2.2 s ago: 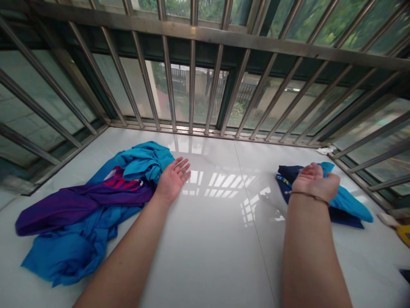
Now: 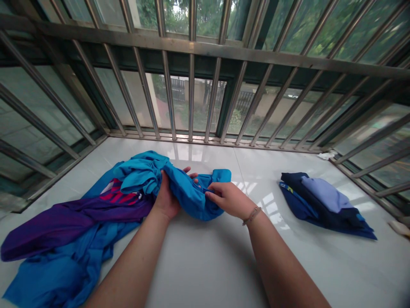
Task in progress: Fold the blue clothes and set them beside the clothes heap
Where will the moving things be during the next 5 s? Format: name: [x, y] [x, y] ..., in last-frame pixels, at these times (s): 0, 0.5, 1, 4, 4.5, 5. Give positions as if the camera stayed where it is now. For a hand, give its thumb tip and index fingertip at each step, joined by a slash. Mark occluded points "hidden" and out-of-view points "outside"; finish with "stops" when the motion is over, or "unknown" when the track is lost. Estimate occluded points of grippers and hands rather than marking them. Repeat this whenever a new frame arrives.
bright blue shirt: [197, 195] [215, 197] [211, 199] [137, 194] stops
lavender printed shirt: [325, 193] [325, 193] [325, 193] [325, 193] [325, 193] [316, 196]
left hand: [164, 168]/[188, 169] [202, 189]/[203, 183] [192, 176]/[193, 174] [192, 180]/[201, 180] [197, 182]/[204, 184] [182, 171]/[181, 171]
right hand: [206, 193]/[210, 199] [238, 164]/[236, 177] [209, 188]/[218, 197] [310, 170]/[302, 167] unknown

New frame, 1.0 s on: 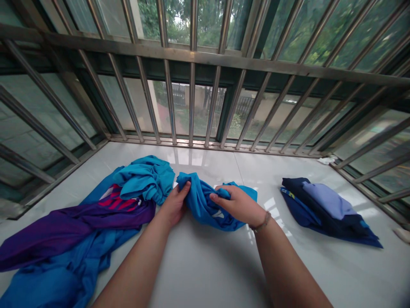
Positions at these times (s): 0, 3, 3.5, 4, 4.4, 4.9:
bright blue shirt: [211, 205] [135, 201] stops
lavender printed shirt: [328, 199] [328, 199] [328, 199] [323, 200] [219, 178] [181, 196]
left hand: [192, 181]/[193, 180] [192, 185]/[201, 186] [197, 187]/[204, 189] [182, 176]/[181, 176] [189, 179]/[196, 182] [203, 196]/[202, 187]
right hand: [209, 194]/[218, 203] [311, 175]/[302, 172] unknown

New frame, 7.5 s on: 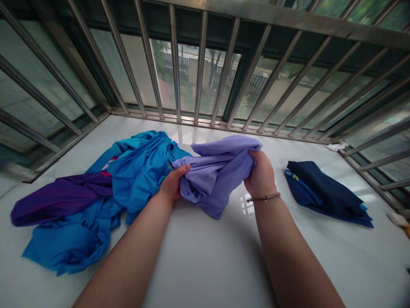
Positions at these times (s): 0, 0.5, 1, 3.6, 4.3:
lavender printed shirt: [217, 173] [202, 175] [206, 178] [139, 183] [139, 183]
dark navy garment with paisley patches: [325, 190] [325, 190] [325, 190] [203, 207] [213, 195]
left hand: [192, 164]/[197, 163] [185, 163]/[194, 160] [178, 162]/[189, 158] [194, 155]/[196, 156] [193, 157]/[199, 157]
right hand: [249, 148]/[243, 147] [221, 162]/[227, 144] [229, 178]/[230, 179] [211, 175]/[216, 184] [232, 174]/[223, 173]

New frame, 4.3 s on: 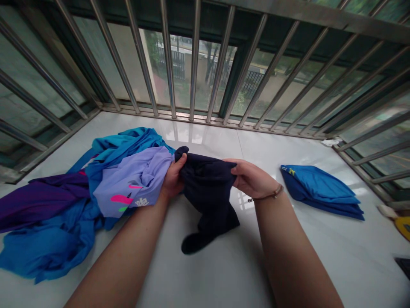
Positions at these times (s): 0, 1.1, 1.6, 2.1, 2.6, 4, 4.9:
dark navy garment with paisley patches: [208, 192] [208, 157] [196, 210] [207, 198] [201, 205] [163, 148] [163, 148]
two-tone blue garment with yellow logo: [320, 184] [320, 184] [320, 184] [320, 184] [320, 184] [326, 184] [227, 167]
left hand: [188, 154]/[194, 154] [167, 146]/[180, 143] [176, 149]/[188, 149] [183, 149]/[192, 148] [192, 158]/[197, 157] [183, 150]/[184, 150] [201, 168]/[208, 161]
right hand: [227, 170]/[218, 170] [246, 145]/[236, 146] [205, 190]/[198, 169] [227, 150]/[216, 148] [205, 180]/[204, 171] [286, 172]/[304, 174] [247, 141]/[245, 152]

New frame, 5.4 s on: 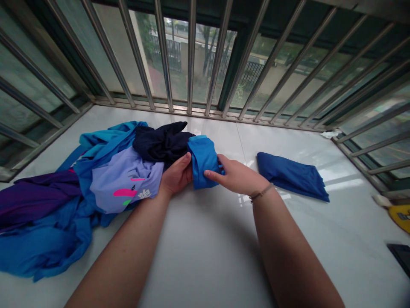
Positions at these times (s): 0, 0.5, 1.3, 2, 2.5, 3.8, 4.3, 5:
two-tone blue garment with yellow logo: [204, 160] [206, 165] [225, 145] [211, 169] [209, 170] [214, 170] [214, 167] [202, 178]
left hand: [194, 153]/[203, 153] [205, 166]/[204, 158] [196, 160]/[197, 157] [202, 162]/[203, 156] [204, 161]/[200, 156] [191, 151]/[198, 150] [196, 163]/[197, 151] [198, 161]/[200, 159]
right hand: [206, 173]/[211, 160] [203, 170]/[205, 177] [252, 130]/[235, 132] [222, 142]/[215, 157] [218, 143]/[218, 155] [221, 141]/[225, 152] [227, 147]/[219, 153] [203, 178]/[199, 154]

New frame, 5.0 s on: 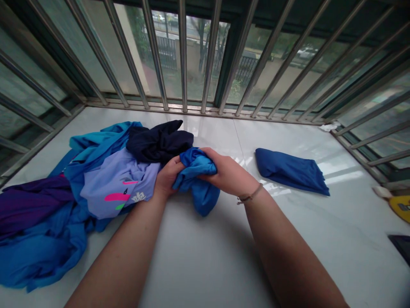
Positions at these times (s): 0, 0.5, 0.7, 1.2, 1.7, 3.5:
two-tone blue garment with yellow logo: [199, 177] [183, 137] [134, 164] stops
left hand: [194, 160]/[197, 158] [208, 188]/[215, 185] [203, 170]/[208, 168] [179, 142]/[180, 145] [198, 156]/[203, 163] [193, 155]/[184, 175]
right hand: [200, 178]/[195, 152] [205, 154]/[211, 125] [206, 156]/[204, 141] [217, 161]/[223, 150] [234, 154]/[243, 148] [256, 143]/[258, 142]

